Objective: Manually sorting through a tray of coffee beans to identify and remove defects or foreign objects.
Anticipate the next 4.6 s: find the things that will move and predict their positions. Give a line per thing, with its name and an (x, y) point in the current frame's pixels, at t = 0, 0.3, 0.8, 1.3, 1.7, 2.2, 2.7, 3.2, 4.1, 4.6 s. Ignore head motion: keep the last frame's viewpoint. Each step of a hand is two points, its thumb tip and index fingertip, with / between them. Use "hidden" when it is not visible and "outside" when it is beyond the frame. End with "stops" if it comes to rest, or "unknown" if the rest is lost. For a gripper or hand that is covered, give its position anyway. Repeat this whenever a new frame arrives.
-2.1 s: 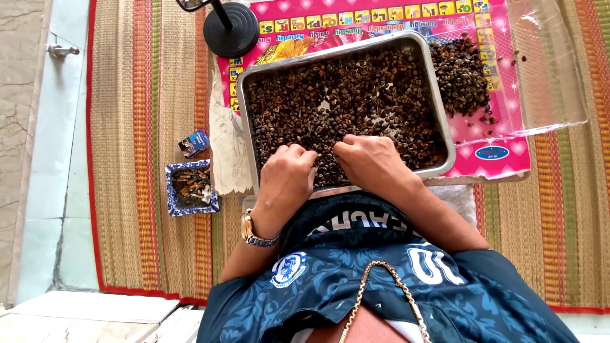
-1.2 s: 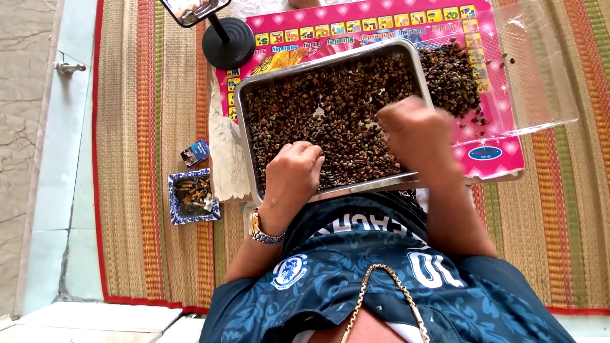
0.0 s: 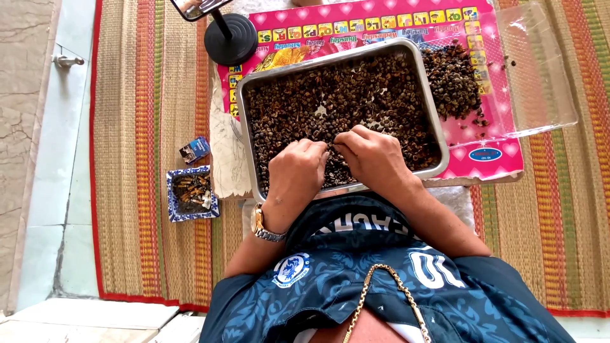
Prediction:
dark coffee bean: hidden hidden (336, 134) (326, 126) (325, 139) hidden hidden hidden hidden hidden
left hand: (328, 154)/(324, 148) (332, 162)/(328, 149) (336, 145)/(340, 132) (322, 135)/(323, 132) (327, 145)/(328, 146) (319, 170)/(319, 167) (314, 157)/(315, 157) (333, 146)/(331, 146) (316, 156)/(319, 151) (316, 168)/(318, 165)
right hand: (339, 146)/(338, 140) (337, 146)/(338, 142) (342, 129)/(337, 156) (335, 127)/(327, 125) (332, 145)/(328, 141) (343, 166)/(345, 155) (336, 154)/(339, 153) (337, 145)/(336, 137) (336, 157)/(342, 159) (336, 156)/(342, 154)

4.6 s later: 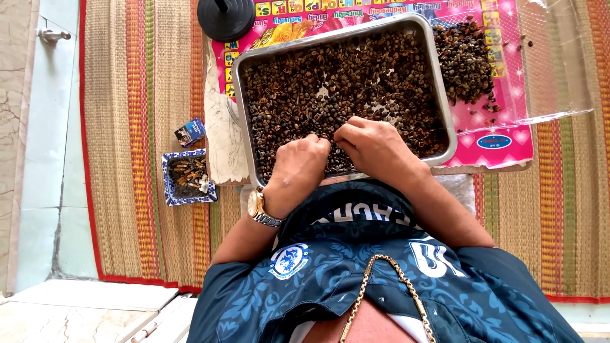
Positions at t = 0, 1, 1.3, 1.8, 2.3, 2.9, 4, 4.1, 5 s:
left hand: (317, 156)/(318, 153) (327, 155)/(320, 156) (326, 155)/(328, 152) (332, 151)/(329, 146) (332, 142)/(331, 138) (351, 130)/(349, 121) (326, 152)/(331, 151) (325, 151)/(330, 152) (331, 112)/(339, 105)
right hand: (338, 144)/(344, 142) (427, 87)/(427, 76) (350, 156)/(347, 139) (345, 146)/(348, 144) (359, 129)/(359, 129) (356, 114)/(344, 123) (346, 156)/(341, 139) (345, 157)/(345, 142) (363, 108)/(363, 95)

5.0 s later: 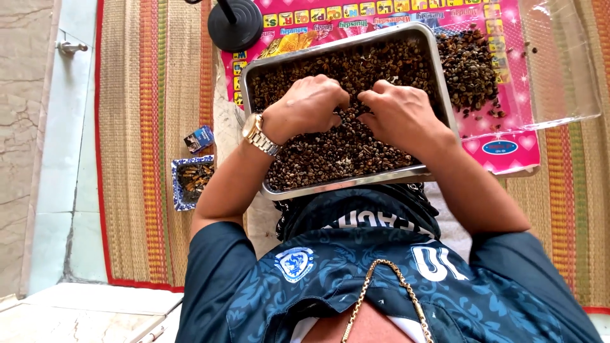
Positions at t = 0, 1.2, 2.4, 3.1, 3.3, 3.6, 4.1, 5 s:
left hand: (335, 119)/(343, 112) (331, 116)/(333, 116) (335, 117)/(344, 109) (331, 126)/(338, 115) (333, 125)/(333, 124) (333, 110)/(336, 114) (342, 99)/(345, 93) (337, 110)/(344, 99)
right hand: (366, 115)/(367, 103) (349, 117)/(348, 114) (437, 69)/(445, 73) (462, 56)/(468, 39) (362, 119)/(368, 102) (354, 121)/(355, 113) (351, 97)/(349, 93) (464, 61)/(477, 48)

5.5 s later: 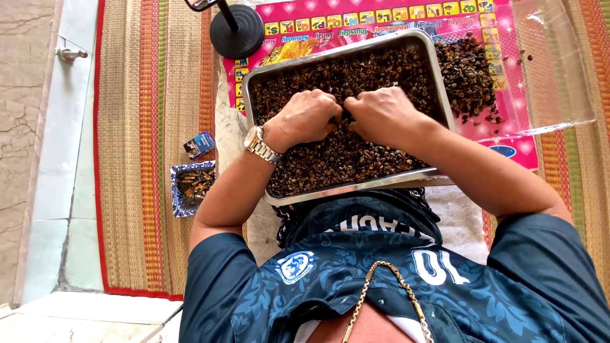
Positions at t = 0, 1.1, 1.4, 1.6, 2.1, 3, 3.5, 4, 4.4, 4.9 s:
right hand: (355, 120)/(355, 106) (356, 124)/(359, 127) (360, 124)/(363, 127) (363, 119)/(365, 122) (461, 67)/(464, 59) (349, 134)/(351, 130) (385, 102)/(386, 104) (459, 69)/(467, 52) (367, 118)/(374, 108) (352, 143)/(354, 135)

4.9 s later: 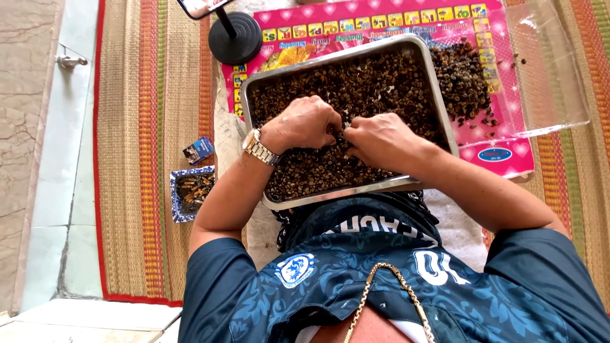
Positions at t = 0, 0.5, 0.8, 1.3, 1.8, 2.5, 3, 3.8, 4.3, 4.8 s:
right hand: (350, 147)/(352, 138) (370, 116)/(372, 119) (444, 70)/(447, 71) (371, 124)/(375, 114) (356, 137)/(352, 133) (446, 76)/(445, 79) (365, 133)/(370, 120) (357, 136)/(357, 133) (377, 123)/(375, 123) (374, 134)/(371, 134)

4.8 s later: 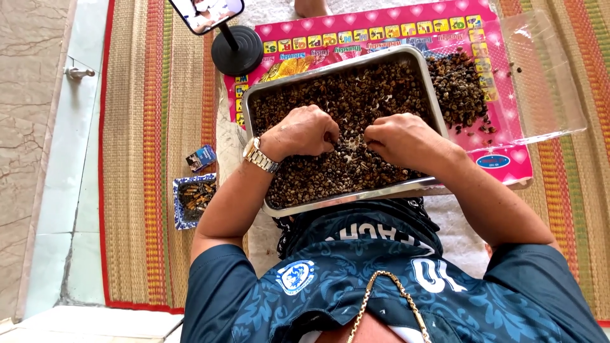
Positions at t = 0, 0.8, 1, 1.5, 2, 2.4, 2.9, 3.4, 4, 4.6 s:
right hand: (373, 142)/(370, 142) (451, 93)/(459, 86) (396, 118)/(403, 113) (348, 152)/(347, 146) (390, 115)/(390, 115) (452, 86)/(448, 88) (463, 93)/(463, 100) (373, 139)/(382, 128) (352, 138)/(352, 140) (447, 86)/(455, 96)

